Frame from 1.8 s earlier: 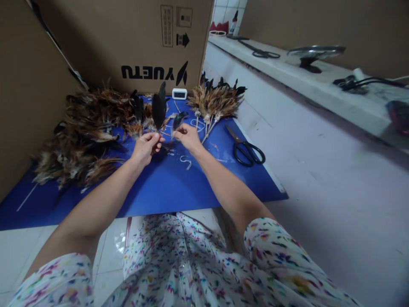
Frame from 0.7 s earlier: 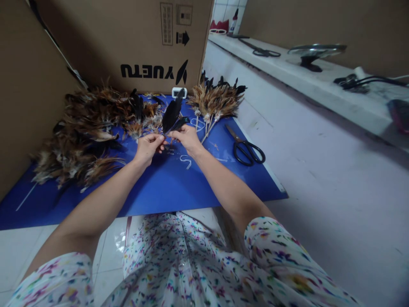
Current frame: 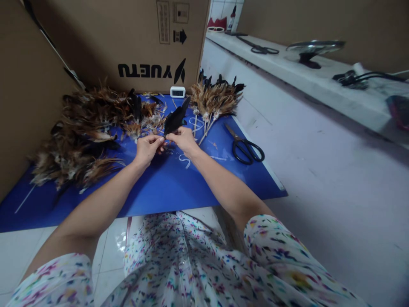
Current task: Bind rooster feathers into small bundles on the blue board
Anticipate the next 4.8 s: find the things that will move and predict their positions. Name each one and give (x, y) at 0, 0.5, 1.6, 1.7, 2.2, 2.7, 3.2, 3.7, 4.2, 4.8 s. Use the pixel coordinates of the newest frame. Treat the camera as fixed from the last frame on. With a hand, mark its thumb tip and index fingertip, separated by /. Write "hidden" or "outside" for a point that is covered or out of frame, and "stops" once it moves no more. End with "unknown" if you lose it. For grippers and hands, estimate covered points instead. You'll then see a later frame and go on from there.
black feather bundle: (174, 120) (167, 112) (139, 105) (138, 104) (142, 106) (147, 106) (154, 109) (167, 114) (174, 120) (172, 120)
small grey-black feather: hidden hidden (161, 144) (158, 143) (167, 137) (173, 135) (172, 137) hidden hidden hidden
left hand: (164, 138)/(165, 141) (161, 133)/(160, 138) (145, 126)/(147, 130) (146, 126)/(146, 130) (148, 126)/(149, 131) (150, 129)/(152, 132) (155, 132)/(156, 135) (166, 137)/(165, 141) (170, 143)/(171, 144) (169, 142)/(170, 143)
right hand: (166, 136)/(169, 136) (167, 133)/(170, 133) (168, 147)/(168, 149) (163, 147)/(165, 148) (170, 141)/(169, 138) (179, 136)/(179, 135) (183, 153)/(181, 152) (178, 139)/(179, 141) (176, 137)/(178, 138) (175, 137)/(178, 138)

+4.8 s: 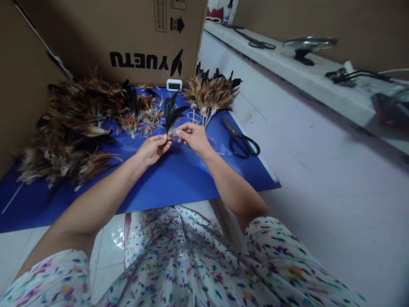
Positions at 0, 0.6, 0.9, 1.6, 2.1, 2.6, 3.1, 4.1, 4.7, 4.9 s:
black feather bundle: (171, 113) (162, 110) (177, 119) (195, 131) (172, 134) (197, 128) (186, 123) (186, 123) (182, 124) (180, 127)
left hand: (167, 137)/(169, 138) (162, 133)/(163, 135) (164, 136)/(165, 140) (173, 137)/(172, 143) (172, 140)/(173, 145) (174, 137)/(172, 142) (171, 138)/(173, 142) (179, 139)/(172, 139) stops
right hand: (174, 131)/(177, 132) (176, 132)/(179, 134) (172, 134)/(173, 138) (178, 135)/(179, 135) (176, 143)/(176, 146) (175, 135)/(179, 136) (173, 142)/(175, 145) (177, 135)/(182, 139) (178, 138)/(183, 140) (176, 138)/(182, 140)

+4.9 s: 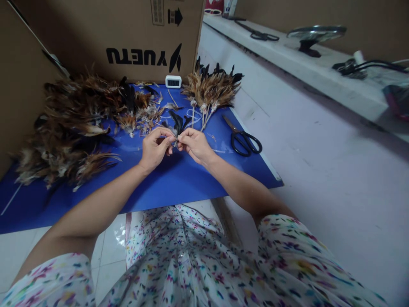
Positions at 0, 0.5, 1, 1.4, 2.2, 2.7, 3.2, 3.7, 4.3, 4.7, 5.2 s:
black feather bundle: (178, 125) (175, 126) (176, 133) (176, 134) (174, 137) (178, 144) (179, 145) (177, 146) (185, 148) (186, 157) (182, 158)
left hand: (176, 136)/(171, 140) (177, 137)/(172, 140) (180, 139)/(173, 141) (183, 144)/(172, 141) (187, 148)/(178, 147) (184, 144)/(176, 143) (184, 145)/(176, 144) (181, 145)/(173, 143) (181, 144)/(171, 140) (179, 144)/(168, 139) (177, 144)/(168, 139)
right hand: (174, 137)/(182, 139) (175, 141)/(180, 140) (180, 140)/(182, 142) (182, 140)/(182, 144) (178, 144)/(178, 148) (179, 141)/(179, 140) (176, 140)/(181, 144) (178, 145)/(179, 149) (180, 148)/(179, 146) (181, 144)/(179, 144) (179, 144)/(180, 147)

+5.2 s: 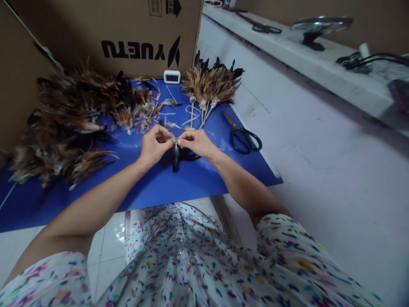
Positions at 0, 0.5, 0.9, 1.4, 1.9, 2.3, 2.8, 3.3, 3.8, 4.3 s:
black feather bundle: (181, 155) (181, 155) (187, 156) (191, 152) (191, 156) (187, 158) (187, 115) (78, 114) (41, 145) hidden
left hand: (175, 141)/(166, 136) (174, 141)/(166, 137) (176, 139)/(164, 135) (175, 137)/(162, 130) (174, 137)/(163, 127) (174, 143)/(179, 139) (171, 130)/(167, 134) (78, 144)/(73, 142) (45, 163)/(36, 160) (101, 136)/(104, 127)
right hand: (177, 141)/(178, 144) (177, 141)/(177, 144) (181, 139)/(180, 142) (186, 136)/(185, 139) (184, 138)/(184, 140) (181, 142)/(182, 145) (189, 127)/(192, 130) (184, 138)/(185, 138) (181, 143)/(182, 143) (179, 145)/(180, 146)

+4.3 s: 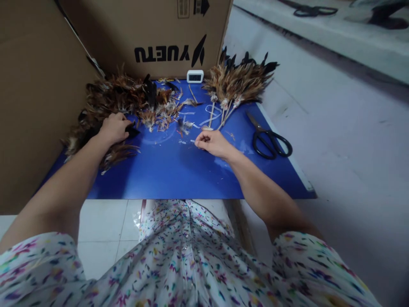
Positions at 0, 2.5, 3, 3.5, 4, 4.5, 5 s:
brown feather tuft: hidden hidden (131, 113) (129, 109) (150, 116) (141, 108) (126, 105)
left hand: (128, 132)/(131, 124) (66, 133)/(63, 132) (134, 118)/(128, 117) (123, 116)/(123, 112) (155, 126)/(148, 129) (135, 118)/(130, 115) (119, 116)/(117, 113)
right hand: (195, 144)/(196, 145) (194, 151)/(193, 153) stops

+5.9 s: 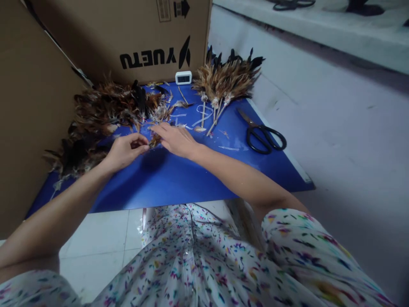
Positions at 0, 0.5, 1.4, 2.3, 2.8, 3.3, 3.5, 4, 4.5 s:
small brown feather: (155, 141) (176, 152) (177, 144) stops
brown feather tuft with white base: hidden hidden hidden hidden hidden hidden (136, 114) (161, 119) (168, 121)
left hand: (148, 148)/(148, 146) (99, 130)/(98, 126) (135, 121)/(134, 120) (136, 118)/(139, 119) (135, 121)/(136, 122) unknown
right hand: (164, 139)/(153, 132) (171, 138)/(170, 140) (167, 148)/(168, 151) (167, 149)/(166, 152) (167, 149)/(166, 152) (167, 149)/(166, 152) (167, 149)/(165, 152) (165, 137)/(165, 133) (171, 133)/(173, 131)

